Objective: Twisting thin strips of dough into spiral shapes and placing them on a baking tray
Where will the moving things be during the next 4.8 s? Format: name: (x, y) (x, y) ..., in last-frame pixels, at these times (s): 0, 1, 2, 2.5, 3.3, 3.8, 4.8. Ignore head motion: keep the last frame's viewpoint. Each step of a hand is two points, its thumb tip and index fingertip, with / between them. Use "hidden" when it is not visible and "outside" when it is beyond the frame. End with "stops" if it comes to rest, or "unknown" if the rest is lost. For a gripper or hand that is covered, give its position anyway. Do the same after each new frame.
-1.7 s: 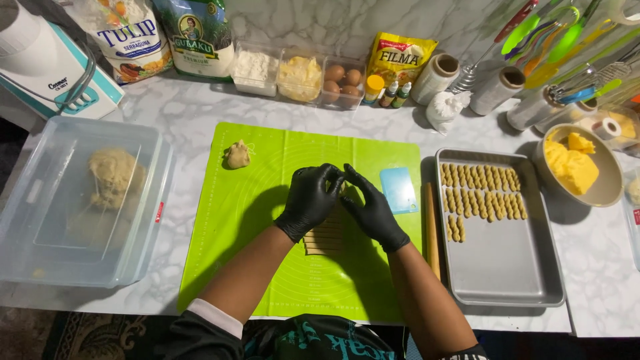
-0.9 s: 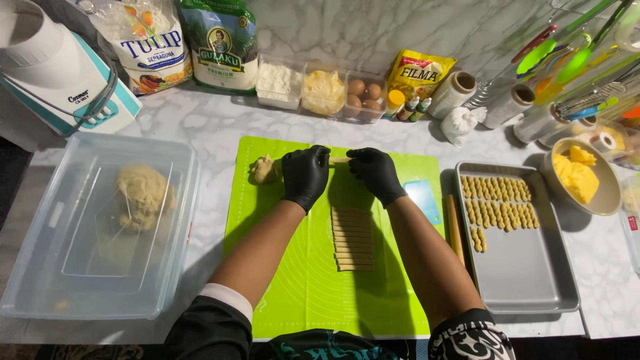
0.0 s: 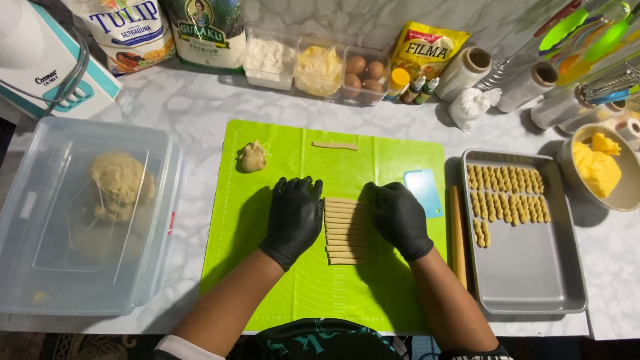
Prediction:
dough strip: (342, 201) (353, 191) (342, 157) stops
dough strip: (342, 206) (342, 206) (342, 206) (342, 206) (350, 186) (342, 182) (349, 166)
dough strip: (343, 211) (343, 211) (343, 211) (343, 211) (349, 192) (331, 199) (317, 189)
left hand: (320, 200)/(322, 186) (357, 185)/(360, 171) (318, 150)/(314, 131) (329, 211)/(327, 198) (338, 180)/(337, 182) (324, 172)/(325, 174) (311, 158)/(317, 138)
right hand: (374, 204)/(368, 191) (357, 206)/(355, 185) (367, 152)/(369, 150) (377, 210)/(371, 197) (361, 194)/(357, 181) (356, 194)/(352, 177) (370, 164)/(368, 150)

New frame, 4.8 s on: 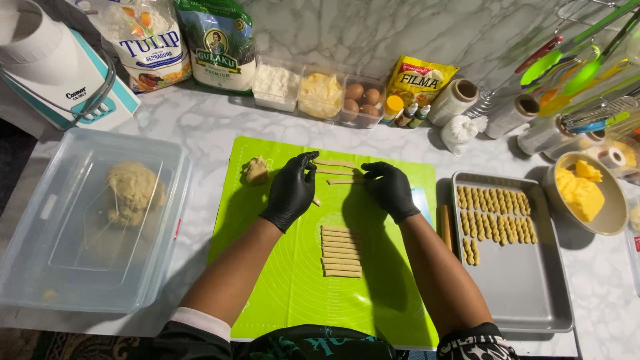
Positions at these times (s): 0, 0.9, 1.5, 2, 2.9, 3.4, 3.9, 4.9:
dough strip: (315, 201) (319, 186) (304, 174) stops
dough strip: (340, 229) (340, 229) (340, 229) (340, 229) (340, 229) (348, 222) (354, 197) (383, 189)
left hand: (310, 173)/(317, 154) (302, 171)/(302, 148) (292, 158)/(308, 140) (288, 151)/(298, 132) (323, 231)/(324, 227) (345, 215)/(351, 193) (339, 196)/(342, 177) (324, 234)/(322, 229)
right hand: (366, 180)/(364, 167) (333, 198)/(330, 186) (320, 185)/(322, 184) (356, 215)/(345, 198) (366, 240)/(362, 231) (348, 233)/(347, 218) (366, 200)/(365, 192) (385, 211)/(383, 196)

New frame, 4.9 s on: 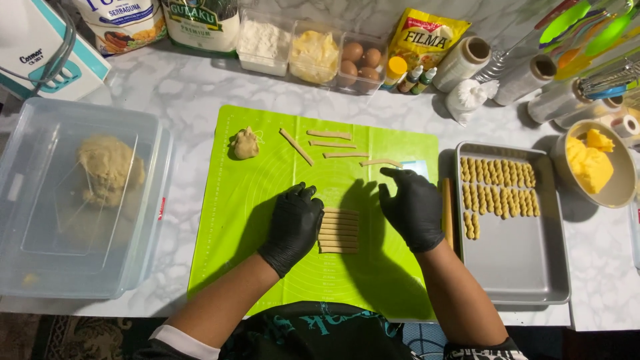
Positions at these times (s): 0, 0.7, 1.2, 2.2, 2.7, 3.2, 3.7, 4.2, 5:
dough strip: (340, 211) (332, 192) (302, 165) stops
blue plastic dough scraper: (416, 172) (416, 172) (416, 172) (416, 172) (416, 172) (408, 187) (412, 201) (418, 196) (418, 196)
left hand: (319, 211)/(318, 206) (317, 184)/(320, 176) (279, 147)/(286, 142) (291, 190)/(294, 181) (293, 202)/(300, 186) (300, 204)/(304, 191) (301, 206)/(305, 192) (301, 206)/(305, 194) (316, 222)/(320, 211)
right hand: (384, 188)/(382, 171) (343, 207)/(337, 192) (319, 174)/(316, 166) (401, 163)/(404, 160) (398, 162)/(408, 162) (400, 165)/(409, 151) (405, 174)/(412, 170) (406, 162)/(411, 161) (390, 203)/(388, 186)

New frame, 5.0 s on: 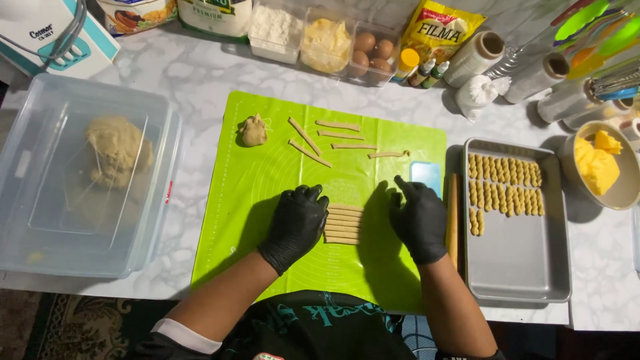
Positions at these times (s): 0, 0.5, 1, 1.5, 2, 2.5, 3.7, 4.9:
dough strip: (346, 207) (354, 207) (312, 174) (291, 162) stops
dough strip: (345, 212) (345, 212) (345, 212) (345, 212) (345, 212) (354, 210) (278, 173) (278, 173)
dough strip: (344, 217) (344, 217) (344, 217) (344, 217) (344, 217) (344, 217) (344, 217) (322, 210)
left hand: (322, 212)/(326, 202) (348, 200)/(344, 203) (291, 163)/(293, 156) (277, 161)/(278, 153) (321, 222)/(323, 210) (351, 207)/(350, 204) (325, 219)/(326, 205) (309, 201)/(314, 186)
right hand: (396, 196)/(395, 179) (358, 216)/(353, 195) (330, 185)/(326, 168) (358, 185)/(356, 170) (366, 215)/(366, 207) (347, 218)/(345, 200) (368, 223)/(364, 211) (332, 214)/(330, 204)

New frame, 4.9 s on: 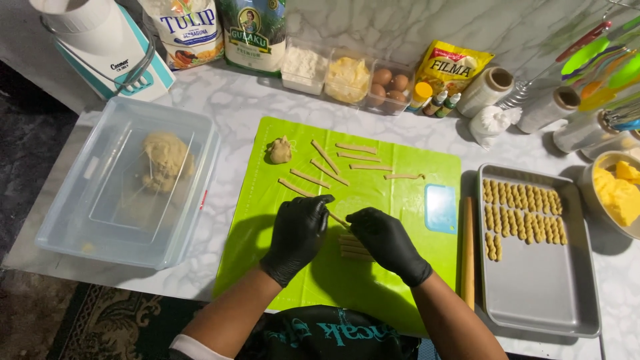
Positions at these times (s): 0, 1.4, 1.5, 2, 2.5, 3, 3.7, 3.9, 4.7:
dough strip: (338, 219) (295, 197) stops
dough strip: (349, 238) (349, 238) (363, 233) (343, 228) (289, 214) stops
dough strip: (352, 244) (352, 244) (352, 244) (352, 244) (352, 244) (352, 244) (362, 228) (364, 219) (403, 193)
left hand: (326, 212)/(332, 198) (340, 240)/(342, 240) (345, 238)/(346, 240) (322, 217)/(323, 210) (273, 209)/(269, 195) (341, 247)/(345, 233) (356, 222)/(360, 214) (351, 214)/(355, 205) (339, 250)/(341, 243)
right hand: (347, 227)/(346, 218) (371, 241)/(370, 226) (366, 243)/(362, 222) (350, 241)/(351, 237) (344, 233)/(342, 229) (386, 254)/(386, 239) (364, 236)/(362, 228) (373, 218)/(369, 212) (418, 181)/(421, 175)

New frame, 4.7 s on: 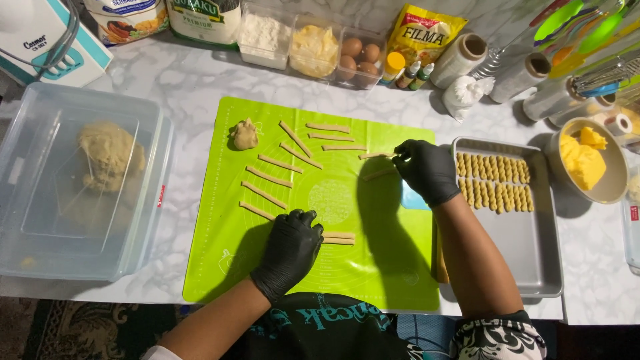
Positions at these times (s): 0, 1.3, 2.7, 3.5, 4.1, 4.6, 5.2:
dough strip: (339, 235) (386, 182) stops
dough strip: (338, 241) (338, 241) (331, 212) (335, 214) (338, 213) (330, 211) (324, 206)
left hand: (317, 239)/(319, 231) (321, 247)/(322, 231) (313, 216)/(319, 202) (285, 213)/(302, 194) (312, 208)/(321, 197) (323, 215)/(319, 211) (319, 213)/(315, 208)
right hand: (395, 161)/(397, 153) (393, 184)/(391, 174) (345, 223)/(344, 210) (314, 251)/(312, 243) (360, 205)/(352, 206) (336, 212)/(331, 211) (325, 209)/(322, 209)

